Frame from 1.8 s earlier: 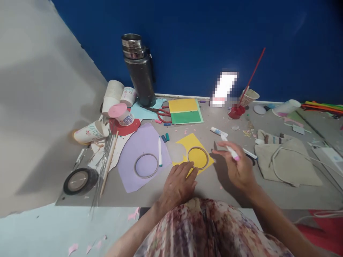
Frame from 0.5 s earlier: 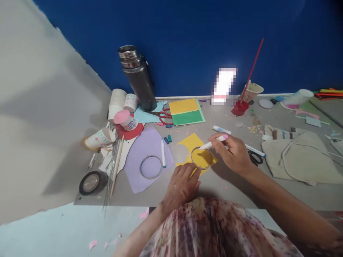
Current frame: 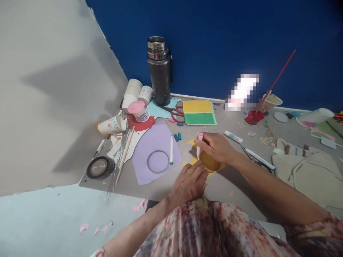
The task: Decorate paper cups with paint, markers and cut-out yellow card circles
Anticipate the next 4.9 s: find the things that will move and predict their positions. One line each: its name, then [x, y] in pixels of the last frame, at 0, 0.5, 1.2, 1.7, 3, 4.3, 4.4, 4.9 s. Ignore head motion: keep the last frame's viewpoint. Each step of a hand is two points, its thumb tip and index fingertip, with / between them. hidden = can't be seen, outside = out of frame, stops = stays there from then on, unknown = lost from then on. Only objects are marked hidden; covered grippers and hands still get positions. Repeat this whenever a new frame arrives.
white marker with pink end: [199, 144] [203, 139] [236, 162] [231, 179] [240, 164] [210, 136] [221, 140] [266, 170]
left hand: [205, 183]/[208, 172] [204, 182]/[207, 172] [203, 181]/[209, 171] [202, 178]/[210, 175] [203, 183]/[207, 170] [208, 190]/[205, 169] [208, 190]/[205, 169] [205, 170]/[203, 172]
right hand: [195, 139]/[204, 147] [199, 133]/[206, 141] [238, 159]/[234, 163] [231, 181]/[226, 179] [247, 166]/[239, 169] [209, 133]/[212, 140] [223, 136]/[224, 145] [276, 166]/[267, 170]

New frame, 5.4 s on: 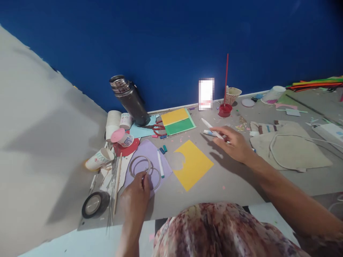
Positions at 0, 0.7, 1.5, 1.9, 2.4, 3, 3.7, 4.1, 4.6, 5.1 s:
yellow card sheet: [193, 165] [193, 165] [196, 164] [191, 169] [180, 157] [187, 160] [172, 139] [161, 134] [164, 134] [167, 135]
white marker with pink end: [212, 128] [175, 127] stops
black-handled scissors: [239, 152] [239, 152] [239, 152] [239, 152] [239, 152] [239, 152] [233, 160] [205, 157] [197, 160] [197, 159]
left hand: [145, 176]/[146, 175] [178, 181]/[182, 184] [181, 177]/[182, 184] [180, 184]/[184, 188] [171, 185]/[177, 179] [176, 165]/[176, 162] [174, 146]/[164, 137] [167, 139]/[162, 132] [169, 141]/[163, 135] [173, 141]/[165, 136]
right hand: [213, 138]/[209, 131] [196, 151]/[197, 148] [194, 150]/[192, 142] [190, 152]/[187, 141] [193, 144]/[193, 143] [214, 160]/[210, 156] [237, 167]/[239, 167] [204, 166]/[205, 173] [193, 167]/[198, 172] [196, 161]/[198, 171]

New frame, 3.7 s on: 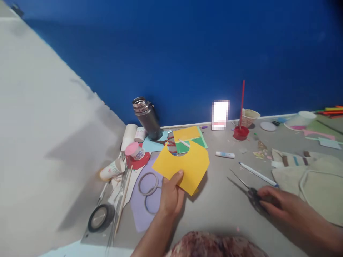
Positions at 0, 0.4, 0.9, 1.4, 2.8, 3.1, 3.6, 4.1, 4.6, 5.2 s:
yellow card sheet: [183, 166] [176, 160] [178, 160] [180, 161] [182, 162] [182, 161] [180, 161] [183, 163] stops
black-handled scissors: [251, 193] [217, 186] [207, 188] [208, 187] [208, 186] [208, 186] [208, 187] [208, 188] stops
left hand: [184, 169]/[175, 156] [178, 162]/[173, 152] [179, 163]/[174, 154] [184, 164]/[176, 155] [188, 167]/[179, 157] [187, 166]/[178, 156] [186, 165]/[178, 155] [188, 168]/[181, 157] [187, 169]/[182, 157] [183, 168]/[180, 157]
right hand: [256, 203]/[259, 202] [216, 200]/[216, 205] [203, 197]/[208, 202] [207, 191]/[208, 201] [205, 191]/[209, 202] [203, 193]/[210, 203] [202, 194]/[210, 205] [204, 196]/[208, 204] [205, 197]/[210, 206] [202, 198]/[210, 206]

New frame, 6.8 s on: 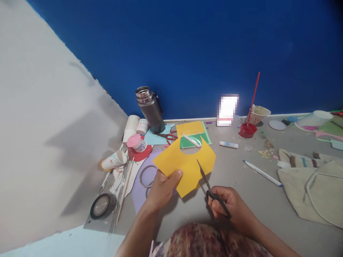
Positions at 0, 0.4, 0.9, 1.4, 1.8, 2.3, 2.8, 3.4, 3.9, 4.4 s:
yellow card sheet: [184, 165] [185, 166] [185, 167] [186, 167] [186, 168] [185, 169] [183, 172] [183, 174] stops
black-handled scissors: [211, 191] [211, 195] [212, 198] [213, 198] [212, 198] [212, 199] [212, 198] [211, 200] [210, 204] [208, 208]
left hand: [183, 168]/[183, 158] [182, 170]/[184, 159] [181, 172]/[185, 165] [181, 173]/[185, 163] [182, 173]/[186, 163] [182, 174]/[187, 166] [184, 177]/[190, 171] [187, 178]/[190, 174] [185, 179]/[189, 173] [185, 180]/[189, 173]
right hand: [209, 205]/[213, 208] [209, 206]/[213, 210] [210, 210]/[216, 213] [211, 210]/[215, 214] [210, 210]/[216, 214] [212, 211]/[217, 214] [213, 212]/[215, 214] [212, 211]/[216, 214] [211, 212]/[215, 216] [211, 214]/[217, 217]

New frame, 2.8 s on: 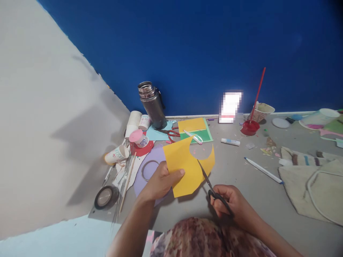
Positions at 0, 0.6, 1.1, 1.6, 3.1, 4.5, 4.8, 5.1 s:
yellow card sheet: [184, 166] [183, 168] [182, 169] [182, 170] [191, 156] [208, 169] stops
black-handled scissors: [212, 190] [212, 192] [210, 196] [208, 199] [246, 185] [261, 190] stops
left hand: [185, 171]/[190, 166] [188, 172]/[191, 168] [186, 173]/[190, 168] [186, 174]/[190, 168] [192, 153]/[195, 150] [174, 171]/[175, 177] [170, 175]/[167, 169] [170, 174]/[169, 165]
right hand: [212, 205]/[214, 207] [212, 204]/[215, 208] [211, 205]/[215, 209] [210, 207]/[217, 211] [240, 193]/[251, 196] [246, 189]/[249, 195] [226, 189]/[227, 194] [224, 193]/[227, 200]

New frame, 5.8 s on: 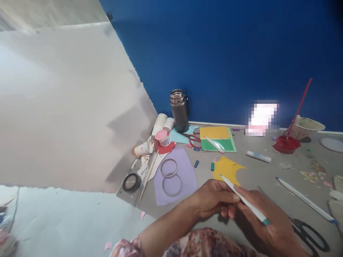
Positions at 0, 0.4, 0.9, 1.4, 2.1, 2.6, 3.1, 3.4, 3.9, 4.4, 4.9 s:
yellow card sheet: [227, 171] [227, 171] [227, 171] [227, 171] [227, 171] [227, 171] [227, 171] [227, 171] [229, 179] stops
metal ring bangle: [169, 168] [170, 167] [189, 166] [227, 188] [229, 189] [229, 187] [219, 183] [222, 198] [222, 199] [229, 188] [231, 191]
white marker with teal end: [245, 200] [278, 194] [262, 196] [264, 206] [263, 203] [256, 202] [256, 202] [260, 198] [247, 167] [246, 172] [249, 175]
left hand: [244, 202]/[242, 205] [172, 173]/[172, 173] [189, 176]/[191, 180] [219, 197]/[222, 203] [224, 201]/[220, 174] [225, 199]/[223, 172] [218, 195]/[211, 170] [217, 212]/[215, 182] [218, 215]/[213, 181] [227, 202]/[220, 173] [228, 205]/[217, 173]
right hand: [243, 206]/[234, 192] [277, 194]/[265, 185] [255, 196]/[245, 189] [257, 208]/[248, 200] [255, 204]/[247, 198] [253, 207]/[242, 198] [253, 208]/[242, 199] [256, 203]/[245, 195] [238, 173]/[234, 168] [236, 179]/[235, 176] [239, 181]/[238, 178]

